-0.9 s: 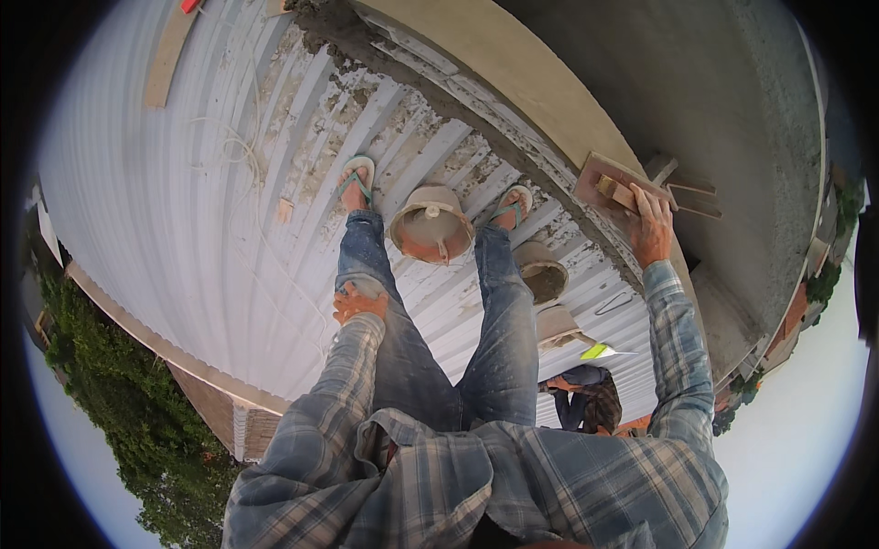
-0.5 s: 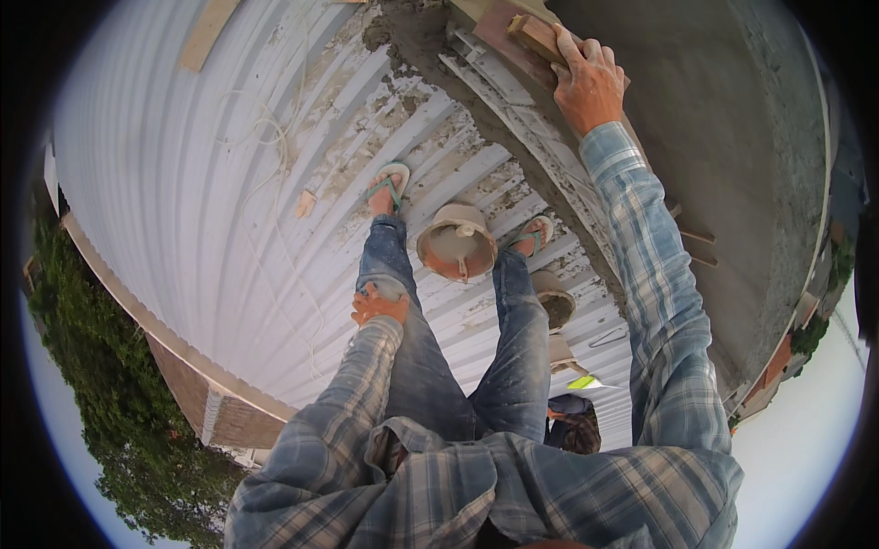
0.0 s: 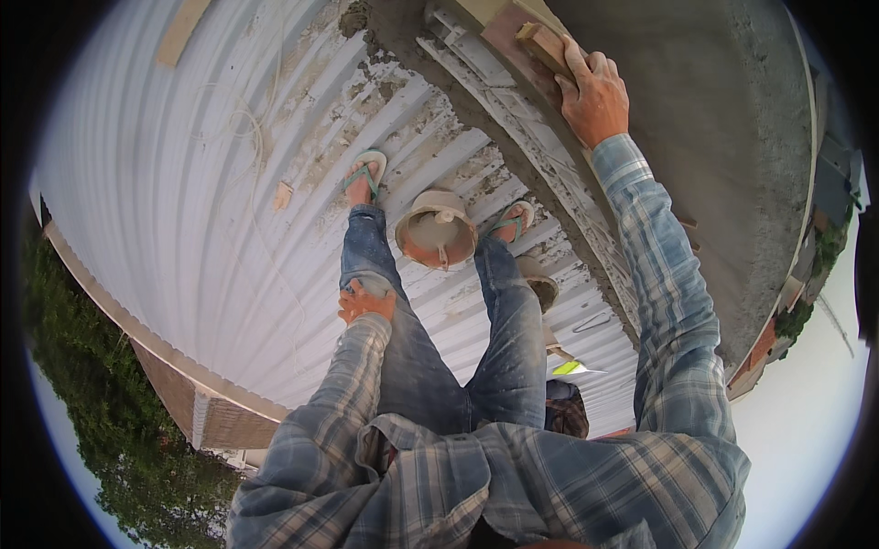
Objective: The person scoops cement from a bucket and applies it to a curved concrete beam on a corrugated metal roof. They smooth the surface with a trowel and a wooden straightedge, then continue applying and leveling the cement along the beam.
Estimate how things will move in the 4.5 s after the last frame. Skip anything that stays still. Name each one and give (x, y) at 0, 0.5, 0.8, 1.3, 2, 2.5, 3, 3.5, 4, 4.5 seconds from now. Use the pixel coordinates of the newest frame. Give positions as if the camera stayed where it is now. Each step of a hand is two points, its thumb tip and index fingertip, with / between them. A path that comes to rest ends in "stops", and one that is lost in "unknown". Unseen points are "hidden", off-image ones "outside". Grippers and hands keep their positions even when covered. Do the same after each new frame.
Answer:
wooden plastering float: (541, 49) (516, 9) outside (551, 63) (541, 291) (447, 53) (481, 72) (484, 164) (513, 101) (512, 268)
left hand: (391, 294)/(350, 281) (393, 297)/(352, 284) (391, 293)/(351, 281) (386, 296)/(345, 284) (519, 260)/(534, 268) (434, 29)/(427, 30) (485, 51)/(472, 48) (481, 149)/(465, 139) (518, 83)/(500, 78) (499, 252)/(486, 247)
right hand: (568, 86)/(569, 46) (545, 41)/(543, 2) (524, 23)/outside (560, 92)/(564, 53) (558, 299)/(544, 284) (514, 324)/(513, 314) (523, 325)/(521, 318) (524, 322)/(522, 316) (517, 327)/(515, 322) (500, 317)/(505, 309)

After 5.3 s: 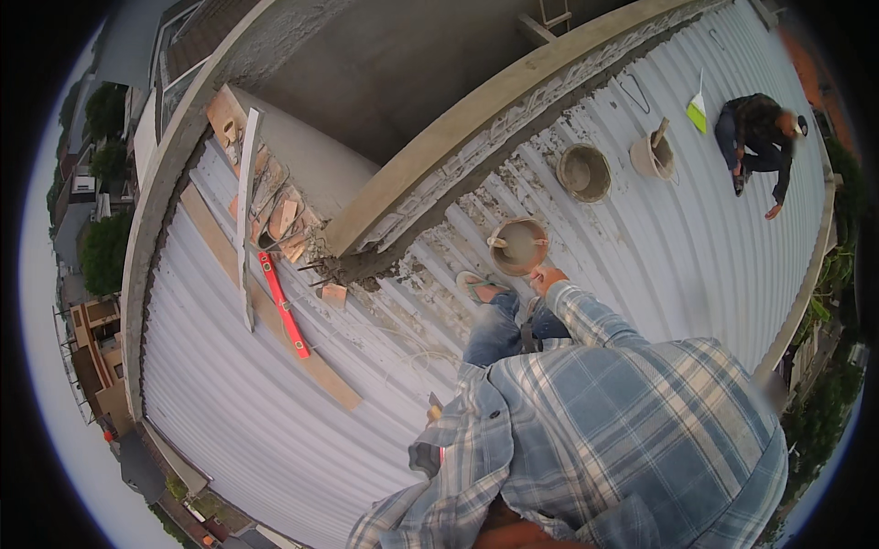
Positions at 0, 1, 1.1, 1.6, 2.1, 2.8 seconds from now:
wooden plastering float: (434, 409) (503, 269) (514, 258) (512, 255) (427, 280) (437, 260)
left hand: (439, 427)/(427, 430) (515, 275)/(520, 257) (519, 268)/(524, 250) (518, 263)/(521, 246) (428, 281)/(422, 265) (439, 267)/(444, 254)
right hand: (533, 282)/(535, 275) (530, 372)/(537, 368) (531, 372)/(537, 369) (535, 371)/(540, 369) (522, 296)/(521, 295) (528, 250)/(530, 243)

